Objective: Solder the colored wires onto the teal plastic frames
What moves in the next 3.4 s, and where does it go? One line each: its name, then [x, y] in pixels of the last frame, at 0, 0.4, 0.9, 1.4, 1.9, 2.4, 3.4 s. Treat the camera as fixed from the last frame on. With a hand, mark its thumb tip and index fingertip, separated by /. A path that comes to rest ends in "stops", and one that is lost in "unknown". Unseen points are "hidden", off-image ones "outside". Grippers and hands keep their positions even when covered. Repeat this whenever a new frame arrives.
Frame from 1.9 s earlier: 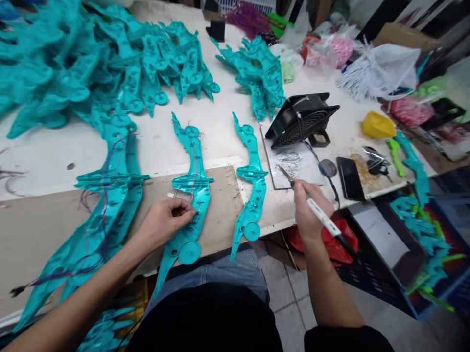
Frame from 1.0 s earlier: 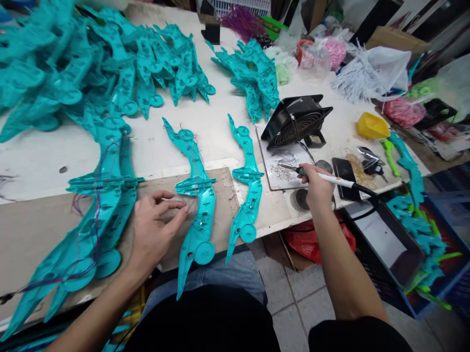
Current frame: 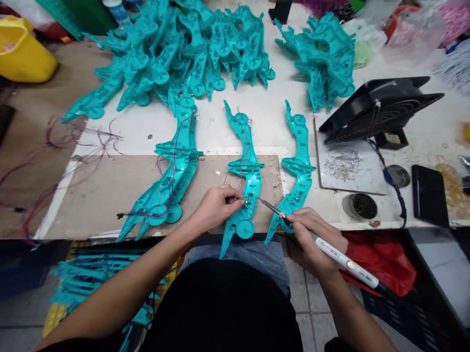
white soldering iron: [323, 245] [310, 250] [302, 250] [296, 248] [299, 250] [308, 251] [331, 237]
left hand: [243, 200]/[244, 203] [241, 200]/[244, 203] [240, 202]/[241, 206] [240, 201]/[241, 205] [240, 201]/[241, 205] [239, 202]/[241, 206] [237, 192]/[233, 184]
right hand: [294, 223]/[286, 218] [283, 229]/[275, 225] [277, 229]/[269, 227] [272, 230]/[264, 227] [275, 230]/[267, 226] [283, 232]/[277, 228] [312, 215]/[309, 202]

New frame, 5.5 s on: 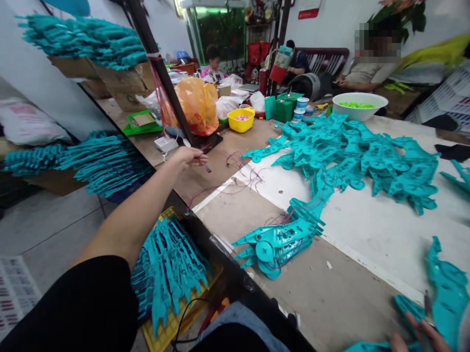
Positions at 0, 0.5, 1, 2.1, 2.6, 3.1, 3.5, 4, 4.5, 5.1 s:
red and blue wires: [206, 166] [268, 125] [271, 111] outside [414, 335] outside [430, 351] [438, 347] outside outside
left hand: [207, 149]/[208, 151] [285, 82]/[282, 88] [293, 69]/[294, 73] outside [409, 349]/[391, 333] [400, 338]/[390, 337] outside/[400, 346] [416, 347]/[400, 336] outside outside

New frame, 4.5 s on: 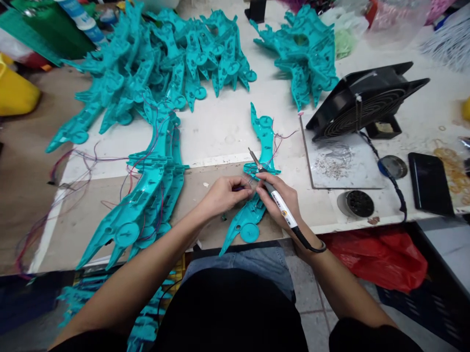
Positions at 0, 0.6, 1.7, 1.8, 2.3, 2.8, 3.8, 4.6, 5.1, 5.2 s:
white soldering iron: [277, 198] [310, 265] [310, 255] [304, 241] [262, 211] [279, 214] [311, 258] [320, 256] [330, 248] [329, 242]
red and blue wires: [263, 171] [266, 170] [264, 173] [264, 173] [264, 170] [265, 171] [268, 168] [271, 167] [275, 159] [275, 159]
left hand: [255, 193]/[251, 195] [251, 207]/[249, 210] [251, 207]/[249, 210] [251, 207]/[249, 210] [247, 204]/[247, 209] [256, 199]/[254, 202] [257, 199]/[256, 203] [256, 199]/[256, 202] [261, 203]/[256, 186] [265, 212]/[254, 181]
right hand: [261, 189]/[257, 175] [282, 240]/[276, 235] [286, 234]/[282, 220] [279, 222]/[276, 209] [250, 198]/[243, 185] [264, 200]/[261, 185] [287, 233]/[280, 228] [298, 231]/[294, 223] [313, 226]/[309, 209] [312, 220]/[308, 204]

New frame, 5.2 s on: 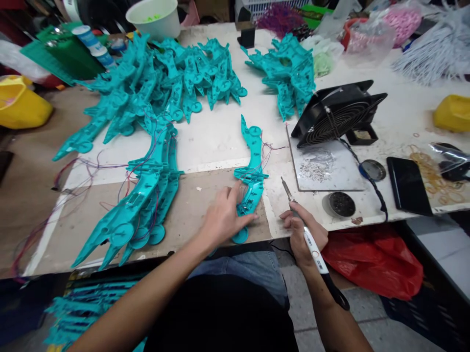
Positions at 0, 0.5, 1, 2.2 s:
white soldering iron: [308, 236] [274, 175] [257, 165] [185, 187]
teal plastic frame: [252, 176] [247, 178] [239, 182] [137, 160]
left hand: [252, 212]/[243, 183] [241, 223]/[238, 191] [226, 230]/[230, 199] [133, 175]/[147, 181]
right hand: [293, 217]/[290, 202] [267, 170]/[261, 152] [254, 157]/[243, 149] [165, 177]/[186, 165]

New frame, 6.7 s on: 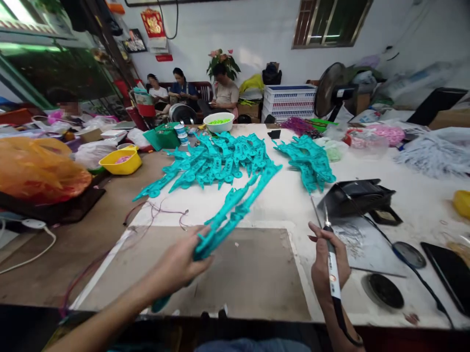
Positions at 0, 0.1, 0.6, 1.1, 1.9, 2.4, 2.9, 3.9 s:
white soldering iron: [332, 262] [339, 277] [297, 270] [291, 262] [299, 251] [299, 251] [299, 252] [293, 253]
teal plastic frame: hidden [226, 227] [241, 239] [238, 241] [244, 224] stops
teal plastic frame: hidden [242, 218] [267, 231] stops
teal plastic frame: hidden [254, 225] [275, 237] [295, 239] [303, 230] stops
teal plastic frame: [163, 180] [163, 180] [163, 180] [163, 180] [163, 180] [161, 167] [176, 184] [217, 231]
right hand: [317, 238]/[317, 229] [322, 247]/[323, 237] [284, 258]/[284, 243] [279, 249]/[275, 235] [283, 244]/[285, 229] unknown

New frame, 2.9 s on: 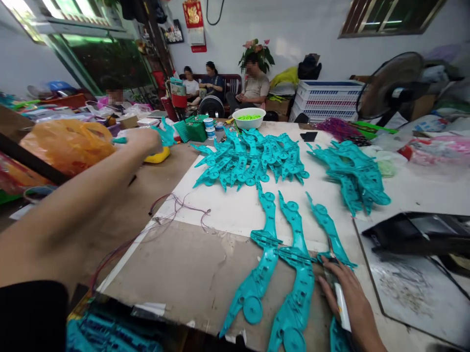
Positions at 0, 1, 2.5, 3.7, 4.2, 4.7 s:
white soldering iron: [339, 295] [329, 293] hidden outside [329, 335] [264, 231]
teal plastic frame: [199, 183] [239, 247] stops
red and blue wires: hidden hidden [168, 183] [252, 313] [241, 310] [235, 249]
right hand: [319, 278]/[320, 261] [310, 282]/[315, 264] unknown

